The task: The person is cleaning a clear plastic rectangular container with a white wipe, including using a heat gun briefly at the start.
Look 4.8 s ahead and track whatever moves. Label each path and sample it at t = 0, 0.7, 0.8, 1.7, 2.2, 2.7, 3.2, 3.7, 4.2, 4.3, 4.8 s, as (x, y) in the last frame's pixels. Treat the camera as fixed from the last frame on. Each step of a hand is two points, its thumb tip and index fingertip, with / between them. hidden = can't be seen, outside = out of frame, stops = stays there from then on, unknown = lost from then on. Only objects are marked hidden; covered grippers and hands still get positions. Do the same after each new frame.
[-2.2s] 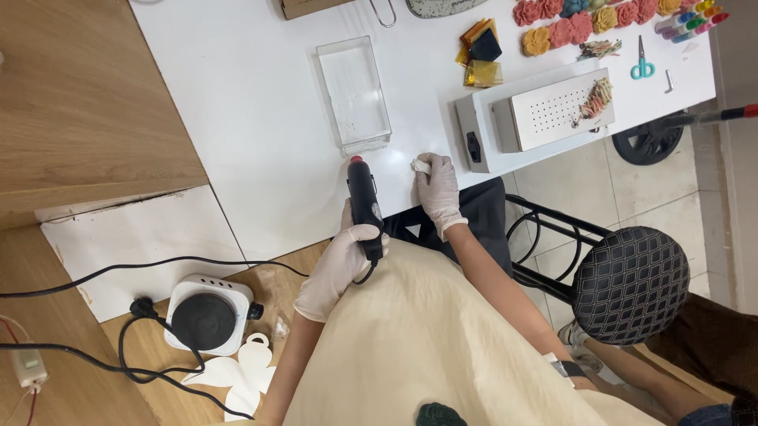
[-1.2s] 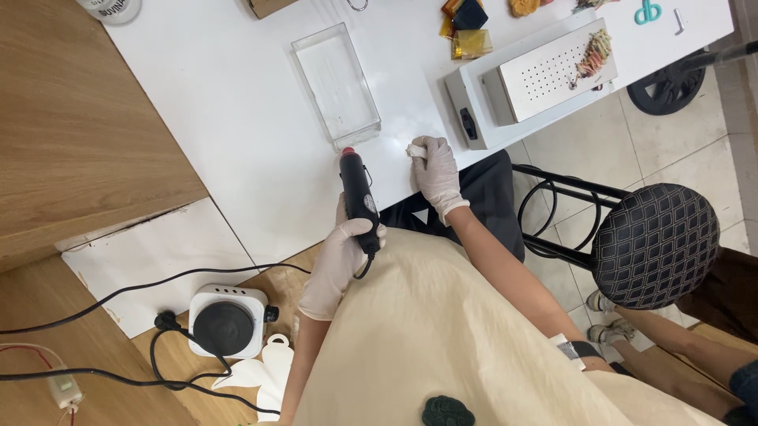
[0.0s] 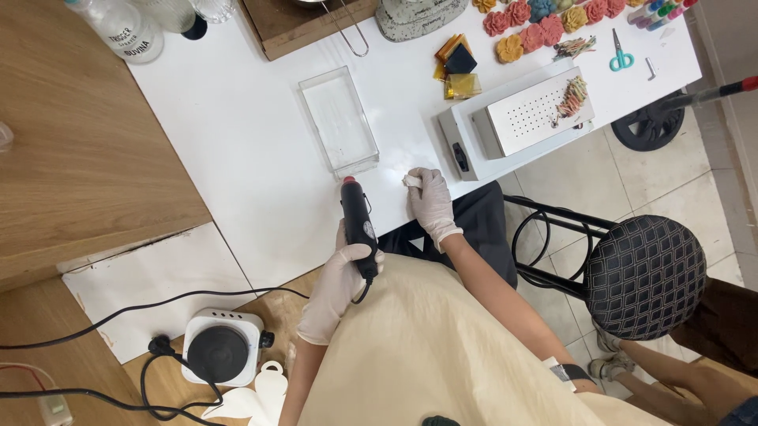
black heat gun with red nozzle: (358, 225) (352, 225) (351, 226) (355, 227) (358, 227) (365, 224) (364, 226) (366, 226) (383, 214) stops
left hand: (365, 251)/(359, 214) (359, 252)/(351, 215) (359, 252)/(352, 215) (364, 252)/(354, 216) (367, 253)/(356, 216) (374, 252)/(359, 212) (376, 253)/(357, 214) (377, 253)/(358, 213) (395, 242)/(370, 206) stops

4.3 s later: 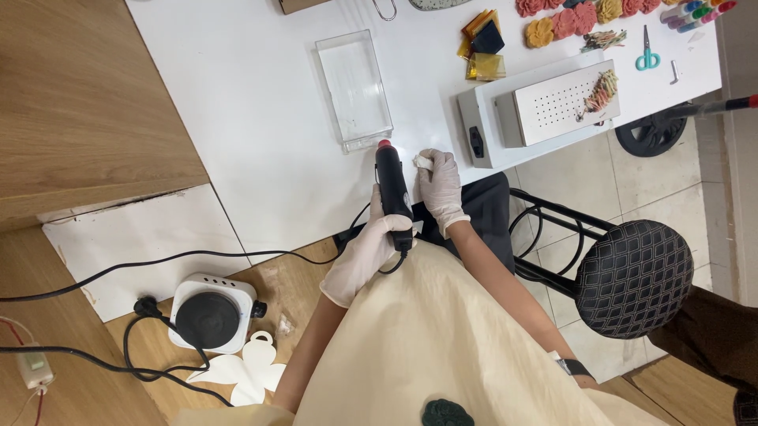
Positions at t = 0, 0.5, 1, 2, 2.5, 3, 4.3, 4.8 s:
black heat gun with red nozzle: (393, 193) (391, 194) (394, 190) (380, 199) (375, 200) (361, 204) (261, 173) (261, 173)
crumpled white wipe: (423, 162) (424, 162) (424, 161) (423, 160) (424, 160) (422, 158) (425, 162) (444, 165)
left hand: (404, 221)/(378, 182) (402, 220)/(379, 182) (404, 216)/(378, 179) (392, 227)/(368, 188) (384, 230)/(363, 186) (361, 242)/(366, 195) (314, 182)/(290, 116) (337, 102)/(394, 71)
right hand: (419, 164)/(426, 153) (419, 163)/(425, 152) (420, 162)/(426, 151) (420, 161)/(425, 150) (419, 161)/(425, 151) (419, 161)/(422, 152) (422, 164)/(426, 154) (439, 168)/(442, 160)

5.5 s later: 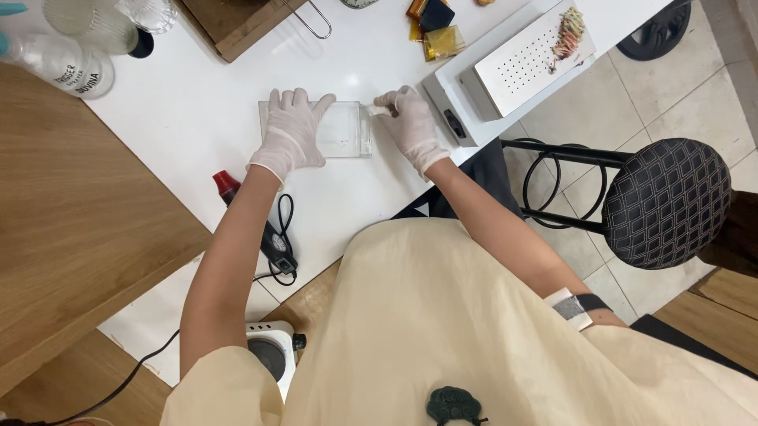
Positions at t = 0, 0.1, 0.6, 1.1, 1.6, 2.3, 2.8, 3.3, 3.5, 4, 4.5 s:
crumpled white wipe: (379, 110) (372, 111) (370, 117) (371, 151) (376, 140) (403, 151) (403, 149) (377, 121) (378, 133) (370, 123) (378, 131)
right hand: (378, 114)/(378, 103) (374, 115)/(373, 105) (370, 125)/(372, 114) (372, 160)/(371, 153) (373, 150)/(376, 142) (414, 137)/(403, 135) (409, 149)/(400, 134) (382, 121)/(374, 107) (368, 135)/(377, 125) (370, 140)/(374, 116) (370, 139)/(375, 110)

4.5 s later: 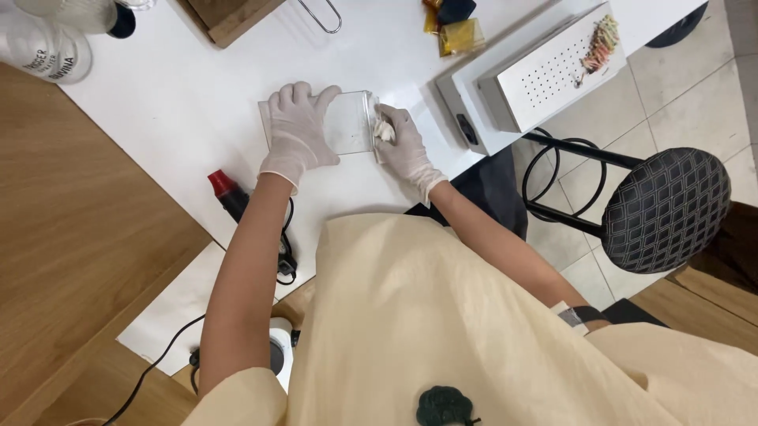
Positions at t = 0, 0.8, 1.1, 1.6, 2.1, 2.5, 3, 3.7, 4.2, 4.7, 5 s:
clear plastic rectangular container: (317, 125) (320, 118) (319, 125) (348, 159) (385, 180) (403, 195) (379, 225) (380, 251) (386, 264) (387, 226) (397, 235)
crumpled white wipe: (383, 129) (385, 117) (404, 116) (395, 130) (444, 152) (455, 163) (480, 200) (411, 246) (432, 240) (424, 159) (436, 169)
left hand: (331, 159)/(334, 88) (337, 154)/(330, 82) (331, 160)/(328, 87) (369, 190)/(322, 129) (406, 214)/(358, 149) (416, 231)/(370, 166) (403, 269)/(349, 186) (365, 275)/(385, 194) (376, 286)/(392, 199) (410, 253)/(342, 181) (426, 255)/(355, 195)
right hand: (374, 137)/(380, 105) (380, 122)/(393, 96) (400, 107)/(406, 108) (399, 126)/(381, 127) (457, 147)/(427, 139) (469, 168)/(429, 149) (497, 187)/(484, 204) (413, 266)/(406, 232) (427, 264)/(428, 229) (439, 201)/(434, 167) (445, 189)/(444, 148)

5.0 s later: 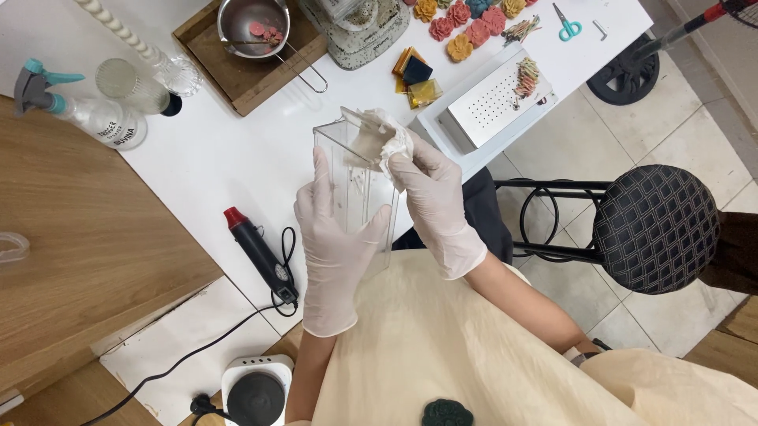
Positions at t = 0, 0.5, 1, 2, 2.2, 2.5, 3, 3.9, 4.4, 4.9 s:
clear plastic rectangular container: (355, 189) (359, 195) (358, 186) (370, 187) (366, 187) (355, 190) (370, 183) (375, 185) (362, 201) (359, 198)
crumpled white wipe: (386, 144) (381, 149) (393, 142) (413, 110) (392, 126) (374, 159) (405, 150) (422, 164) (441, 160) (434, 164)
left hand: (386, 214)/(315, 149) (381, 215)/(321, 159) (378, 212)/(321, 151) (391, 217)/(329, 150) (390, 214)/(326, 151) (380, 216)/(314, 154) (400, 216)/(325, 151) (410, 230)/(327, 143) (398, 221)/(385, 166) (400, 222)/(397, 170)
right hand: (394, 157)/(392, 129) (389, 141)/(386, 142) (400, 145)/(386, 130) (416, 108)/(416, 100) (402, 147)/(402, 133) (389, 173)/(395, 163) (415, 148)/(416, 150) (433, 166)/(416, 153) (455, 141)/(431, 143) (438, 147)/(427, 131)

